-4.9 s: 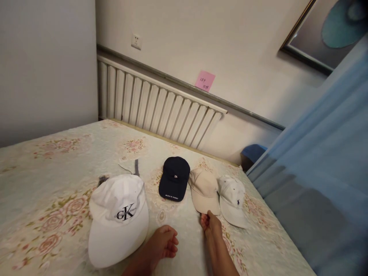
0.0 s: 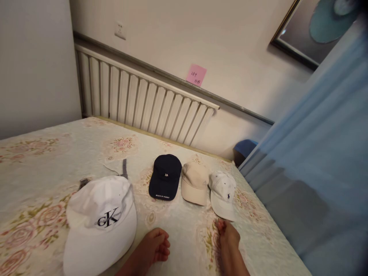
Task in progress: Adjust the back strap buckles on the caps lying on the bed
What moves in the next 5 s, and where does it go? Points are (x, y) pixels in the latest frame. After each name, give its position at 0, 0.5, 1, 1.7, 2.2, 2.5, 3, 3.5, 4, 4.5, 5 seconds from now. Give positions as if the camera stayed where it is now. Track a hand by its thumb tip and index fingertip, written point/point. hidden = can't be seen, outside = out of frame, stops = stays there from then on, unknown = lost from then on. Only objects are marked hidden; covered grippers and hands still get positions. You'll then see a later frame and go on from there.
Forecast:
left hand: (169, 233)/(167, 238) (168, 236)/(166, 238) (167, 238)/(166, 239) (167, 239)/(166, 241) (162, 243)/(164, 241) (163, 240)/(164, 241) (164, 239)/(164, 240) (163, 236)/(165, 236) (169, 240)/(169, 223) (170, 246)/(170, 226) outside/(167, 251)
right hand: (222, 215)/(225, 220) (174, 211)/(175, 215) (169, 202)/(170, 209) (170, 202)/(171, 210) (172, 220)/(171, 226) (173, 242)/(171, 248) (215, 239)/(214, 237) (230, 243)/(230, 230) (241, 243)/(244, 233) (223, 256)/(225, 239) outside/(211, 252)

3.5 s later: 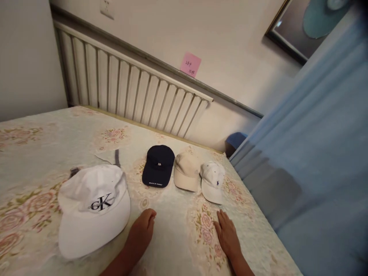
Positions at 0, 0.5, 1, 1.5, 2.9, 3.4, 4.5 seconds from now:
left hand: (154, 218)/(156, 218) (161, 222)/(161, 208) (161, 227)/(162, 210) (157, 254)/(158, 230) outside/(155, 275) (87, 250)/(86, 244) (89, 244)/(85, 242)
right hand: (216, 223)/(217, 213) (225, 223)/(229, 215) (209, 233)/(212, 220) (195, 250)/(199, 230) (194, 257)/(193, 242) (194, 255)/(192, 241) (194, 254)/(191, 242)

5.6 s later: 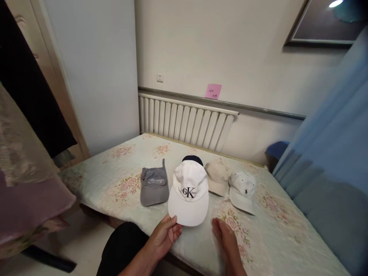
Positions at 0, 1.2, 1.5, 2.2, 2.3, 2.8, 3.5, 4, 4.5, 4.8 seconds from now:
white CK logo cap: (189, 192) (199, 234) (200, 236) (199, 239) (198, 239) (197, 241) (200, 244) (203, 238) (211, 227) (208, 223)
left hand: (179, 217)/(178, 210) (184, 212)/(202, 220) (184, 212)/(198, 217) (184, 211)/(190, 205) (184, 211)/(191, 205) (182, 209)/(195, 213) (177, 206)/(191, 209) (181, 208)/(187, 203) (186, 209)/(191, 204) (188, 205)/(190, 204)
right hand: (218, 221)/(215, 220) (218, 227)/(205, 224) (221, 229)/(204, 228) (221, 232)/(208, 228) (221, 233)/(210, 228) (221, 235)/(214, 226) (227, 229)/(224, 222) (230, 225)/(226, 214) (232, 208)/(230, 201) (228, 203)/(228, 202)

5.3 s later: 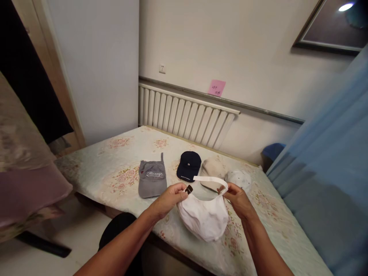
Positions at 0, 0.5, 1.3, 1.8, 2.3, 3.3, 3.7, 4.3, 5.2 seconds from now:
white CK logo cap: (204, 212) (203, 203) (203, 230) (202, 232) (200, 231) (198, 230) stops
left hand: (188, 196)/(187, 195) (192, 187)/(190, 188) (206, 224)/(200, 229) (204, 230)/(198, 234) (207, 232)/(205, 234) (197, 233)/(196, 232) (196, 241)/(202, 237) (195, 233)/(198, 229) (196, 235)/(199, 231)
right hand: (221, 193)/(221, 190) (218, 185)/(219, 183) (229, 238)/(228, 238) (227, 249)/(227, 250) (210, 229)/(210, 236) (206, 234)/(205, 231) (202, 231)/(203, 229) (208, 220)/(209, 228) (209, 231)/(212, 241)

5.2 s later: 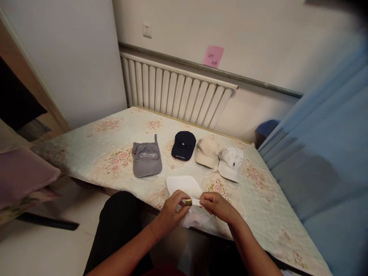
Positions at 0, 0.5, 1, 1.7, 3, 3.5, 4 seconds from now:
right hand: (200, 202)/(203, 209) (200, 202)/(203, 209) (201, 204)/(203, 210) (199, 204)/(201, 210) (195, 206)/(195, 211) (192, 206)/(194, 211) (191, 208)/(193, 205)

